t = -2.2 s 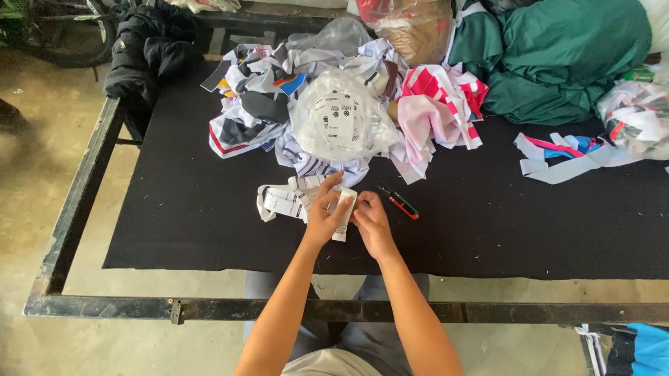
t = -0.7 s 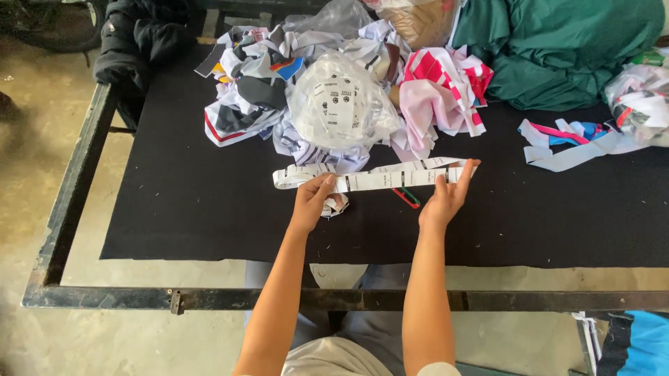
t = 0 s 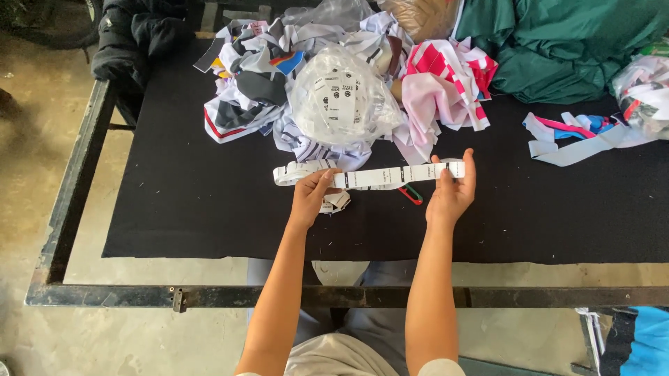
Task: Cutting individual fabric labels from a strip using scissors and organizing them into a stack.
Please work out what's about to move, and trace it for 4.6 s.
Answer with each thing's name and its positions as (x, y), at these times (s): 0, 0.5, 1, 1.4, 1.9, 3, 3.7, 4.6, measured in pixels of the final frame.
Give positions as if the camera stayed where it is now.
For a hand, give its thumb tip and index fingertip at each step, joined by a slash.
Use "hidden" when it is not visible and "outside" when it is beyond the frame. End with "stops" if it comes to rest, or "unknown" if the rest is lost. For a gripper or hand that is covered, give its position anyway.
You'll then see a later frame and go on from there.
long white printed label strip: (371, 179) (371, 179) (371, 179) (371, 180) (372, 185) (378, 201) stops
left hand: (328, 173)/(339, 171) (328, 173)/(338, 171) (325, 173)/(332, 170) (325, 174)/(334, 172) (331, 177)/(343, 175) (354, 209)/(360, 198) (356, 218)/(360, 216) (347, 221)/(360, 204)
right hand: (442, 172)/(468, 152) (448, 171)/(472, 156) (449, 172)/(476, 158) (450, 173)/(478, 160) (460, 175)/(483, 165) (457, 174)/(481, 164) (448, 175)/(472, 162) (464, 178)/(466, 162)

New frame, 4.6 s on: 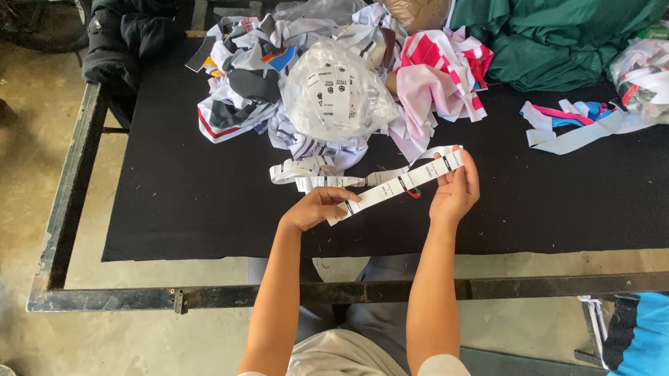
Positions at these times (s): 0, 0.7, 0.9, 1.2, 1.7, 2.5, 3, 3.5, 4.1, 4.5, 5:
long white printed label strip: (376, 194) (373, 191) (373, 189) (361, 174) (341, 177) (346, 172) stops
red and green thread snips: (412, 191) (412, 191) (412, 191) (412, 191) (407, 186) (389, 177) (375, 180) (368, 181) stops
left hand: (345, 216)/(357, 199) (340, 209)/(353, 196) (339, 209)/(352, 194) (337, 196)/(342, 176) (339, 189)/(335, 162) (350, 191)/(346, 163) (349, 191)/(346, 163) (354, 191)/(352, 164) stops
right hand: (462, 168)/(464, 152) (457, 172)/(456, 156) (457, 172)/(457, 155) (423, 170)/(437, 152) (404, 190)/(408, 177) (385, 168)/(382, 178) (374, 175)/(372, 182) (367, 176)/(367, 183) stops

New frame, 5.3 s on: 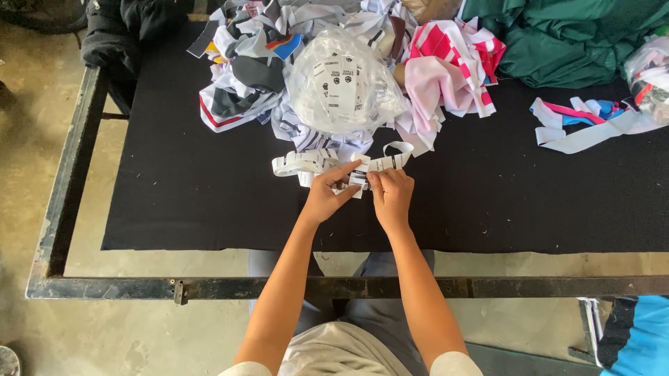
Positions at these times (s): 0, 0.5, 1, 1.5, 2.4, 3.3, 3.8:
red and green thread snips: (371, 181) (372, 181) (372, 181) (377, 181) (389, 188) (387, 191) (423, 186)
small white fabric label: hidden hidden hidden hidden (361, 188) (344, 207) (344, 207)
left hand: (358, 189)/(357, 162) (357, 189)/(357, 162) (359, 189)/(358, 161) (355, 187)/(353, 158) (359, 189)/(352, 156) (347, 176)/(345, 159) (350, 178)/(338, 145)
right hand: (368, 173)/(370, 180) (368, 174)/(370, 180) (367, 173)/(369, 180) (376, 172)/(371, 178) (368, 183)/(372, 173) (368, 187)/(364, 174) (401, 178)/(403, 151)

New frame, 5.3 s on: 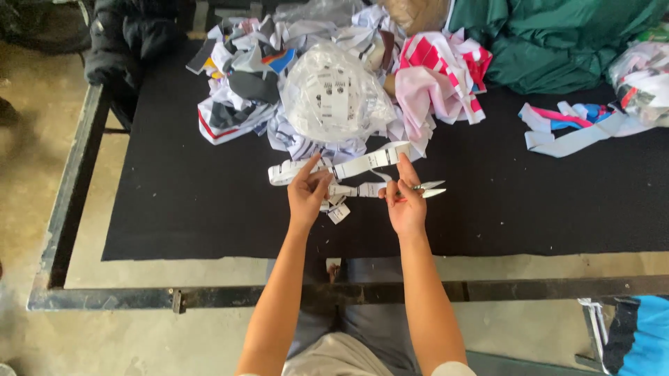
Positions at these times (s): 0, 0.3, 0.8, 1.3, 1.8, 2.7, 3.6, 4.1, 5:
long white printed label strip: (344, 169) (343, 168) (347, 174) (357, 185) (347, 185) (352, 189) (340, 181) (339, 181) (345, 180)
red and green thread snips: (419, 190) (416, 190) (417, 191) (412, 192) (410, 193) (377, 192) (380, 180) (373, 183) (381, 190)
left hand: (328, 176)/(317, 155) (329, 176)/(318, 154) (332, 176)/(320, 155) (358, 193)/(356, 168) (349, 189)/(352, 176) (356, 188)/(354, 174) (341, 181)/(339, 169) (343, 181)/(340, 169) (350, 190)/(347, 165)
right hand: (400, 181)/(404, 155) (397, 183)/(403, 154) (397, 183)/(392, 160) (393, 184)/(380, 167) (386, 181)/(383, 187) (357, 196)/(363, 200) (364, 187)/(367, 177) (366, 188)/(363, 173) (383, 178)/(377, 192)

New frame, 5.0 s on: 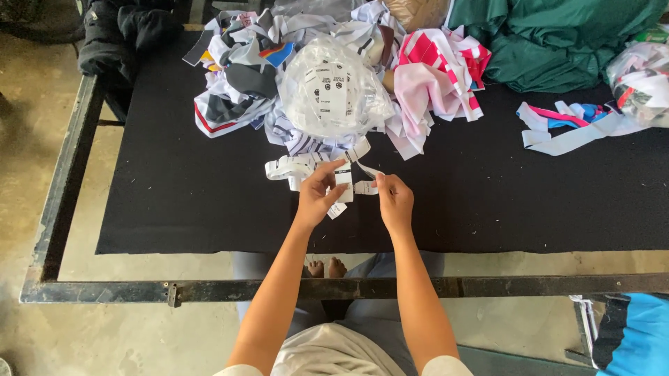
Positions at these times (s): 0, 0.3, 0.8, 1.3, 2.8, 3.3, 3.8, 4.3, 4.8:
long white printed label strip: (341, 175) (340, 177) (344, 179) (352, 181) (353, 181) (352, 182) (354, 182) (354, 182) (343, 177)
left hand: (346, 185)/(343, 160) (344, 184)/(342, 163) (351, 191)/(350, 168) (356, 197)/(358, 174) (357, 199)/(360, 174) (357, 198)/(360, 174) (357, 198)/(361, 175) (357, 199)/(361, 174) (355, 196)/(353, 168)
right hand: (378, 174)/(373, 188) (382, 176)/(373, 193) (381, 177)/(375, 199) (378, 181)/(371, 202) (376, 180)/(373, 204) (377, 180)/(375, 205) (377, 180)/(377, 205) (378, 180)/(376, 205) (397, 176)/(387, 194)

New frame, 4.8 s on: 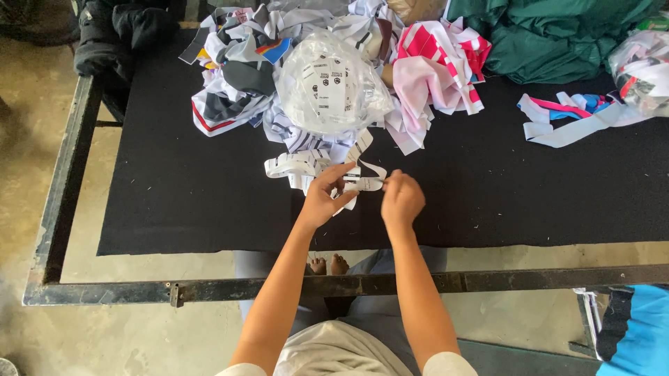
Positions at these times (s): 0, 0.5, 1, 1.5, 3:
long white printed label strip: (343, 173) (337, 170) (325, 163) (326, 162) (319, 162)
red and green thread snips: (385, 183) (366, 193) hidden hidden hidden
small white fabric label: hidden (348, 186) (368, 201) (365, 172) (360, 180)
left hand: (355, 193)/(353, 164) (353, 183)/(342, 162) (355, 177)/(353, 164) (344, 171)/(346, 159) (354, 183)/(345, 161)
right hand: (398, 172)/(388, 189) (345, 189)/(348, 185) (358, 185)/(354, 186) (366, 179)/(364, 188) (367, 179)/(369, 175)

